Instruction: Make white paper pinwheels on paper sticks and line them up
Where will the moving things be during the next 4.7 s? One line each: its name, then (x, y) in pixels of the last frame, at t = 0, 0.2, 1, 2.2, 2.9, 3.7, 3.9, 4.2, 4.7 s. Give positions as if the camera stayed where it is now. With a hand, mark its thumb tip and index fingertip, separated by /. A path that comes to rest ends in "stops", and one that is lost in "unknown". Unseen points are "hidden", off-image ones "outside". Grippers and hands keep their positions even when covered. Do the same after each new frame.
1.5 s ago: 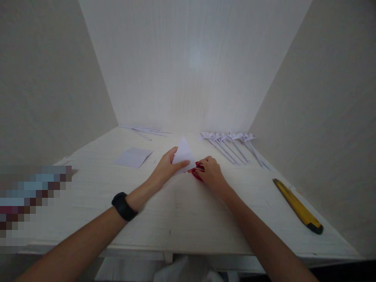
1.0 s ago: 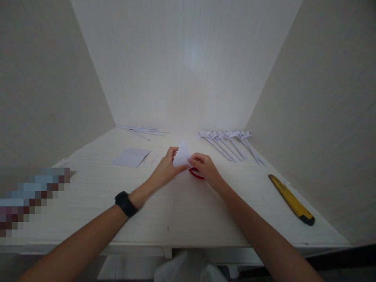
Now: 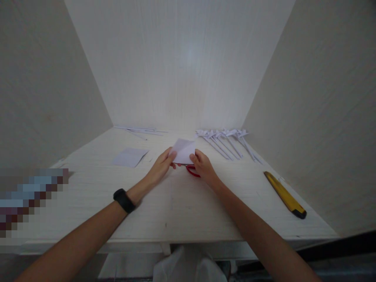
white paper square: (183, 152) (183, 152) (178, 161) (185, 159) (186, 158) (187, 159) (188, 161) (190, 163) (190, 163)
left hand: (179, 153)/(183, 153) (178, 151)/(180, 154) (181, 157)/(183, 155) (184, 164)/(182, 164) stops
right hand: (187, 154)/(190, 159) (187, 156)/(189, 153) (188, 159)/(181, 156) (186, 158)/(188, 161) (187, 156)/(190, 160) (187, 157)/(191, 159) (187, 156)/(193, 159) (188, 154)/(191, 156) (190, 151)/(192, 155)

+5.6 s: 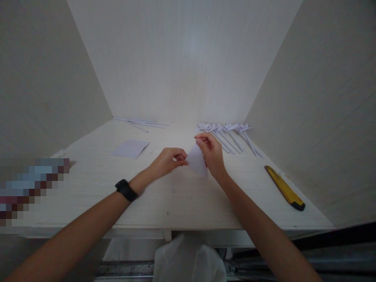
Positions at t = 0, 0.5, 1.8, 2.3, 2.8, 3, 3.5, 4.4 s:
white paper square: (197, 159) (195, 156) (182, 149) (176, 149) stops
left hand: (189, 163)/(185, 163) (188, 161)/(185, 161) (177, 141)/(175, 140) (172, 137)/(172, 137) (173, 138)/(171, 138) stops
right hand: (197, 139)/(196, 140) (194, 141)/(191, 144) (189, 148)/(194, 151) (190, 148)/(190, 147) (189, 149)/(190, 146) (189, 148)/(189, 146) (187, 152)/(186, 151) (190, 150)/(193, 148)

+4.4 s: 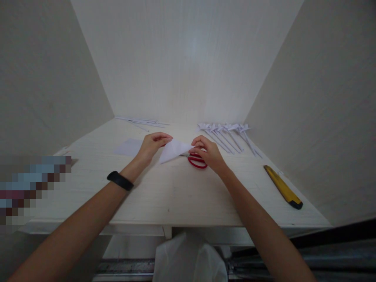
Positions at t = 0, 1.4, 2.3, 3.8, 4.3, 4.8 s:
white paper square: (174, 150) (174, 150) (179, 143) (188, 133) (183, 138) (187, 140)
left hand: (173, 140)/(171, 140) (172, 139)/(172, 139) (167, 133)/(170, 131) (173, 142)/(172, 144) (181, 147)/(177, 152) (185, 150)/(181, 155)
right hand: (190, 150)/(193, 148) (192, 148)/(194, 143) (191, 146)/(195, 147) (195, 142)/(198, 143) (188, 147)/(191, 146) (184, 152)/(185, 153)

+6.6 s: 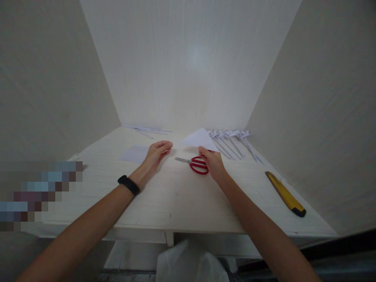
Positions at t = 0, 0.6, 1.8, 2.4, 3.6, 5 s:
white paper square: (200, 140) (184, 147) (183, 145) (182, 156) (185, 157) (169, 145)
left hand: (175, 147)/(173, 148) (183, 153)/(181, 151) (176, 144)/(176, 140) (181, 156)/(179, 144) (186, 157)/(186, 154) (172, 142)/(170, 141)
right hand: (198, 149)/(199, 151) (193, 151)/(192, 149) (193, 149)/(190, 154) (195, 155)/(191, 153) (193, 151)/(196, 155) (196, 166)/(200, 163)

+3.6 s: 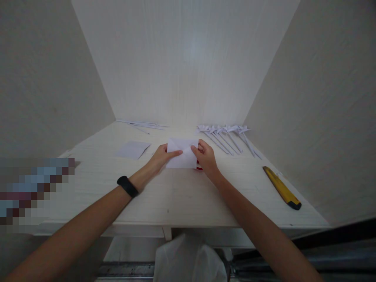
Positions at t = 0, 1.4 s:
white paper square: (182, 153) (166, 140)
red-handled scissors: (198, 165) (191, 160)
left hand: (184, 153)/(184, 149) (169, 138)/(167, 136)
right hand: (191, 147)/(193, 150) (194, 161)/(197, 159)

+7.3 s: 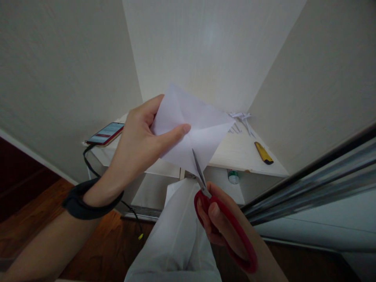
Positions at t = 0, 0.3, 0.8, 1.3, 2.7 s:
white paper square: (191, 128) (190, 128) (190, 140) (195, 157) (198, 162)
red-handled scissors: hidden (207, 194) (210, 198) (210, 202) (211, 201)
left hand: (189, 127)/(185, 117) (187, 127)/(185, 118) (189, 135)/(187, 124) (194, 151)/(191, 143) (191, 148)/(185, 162)

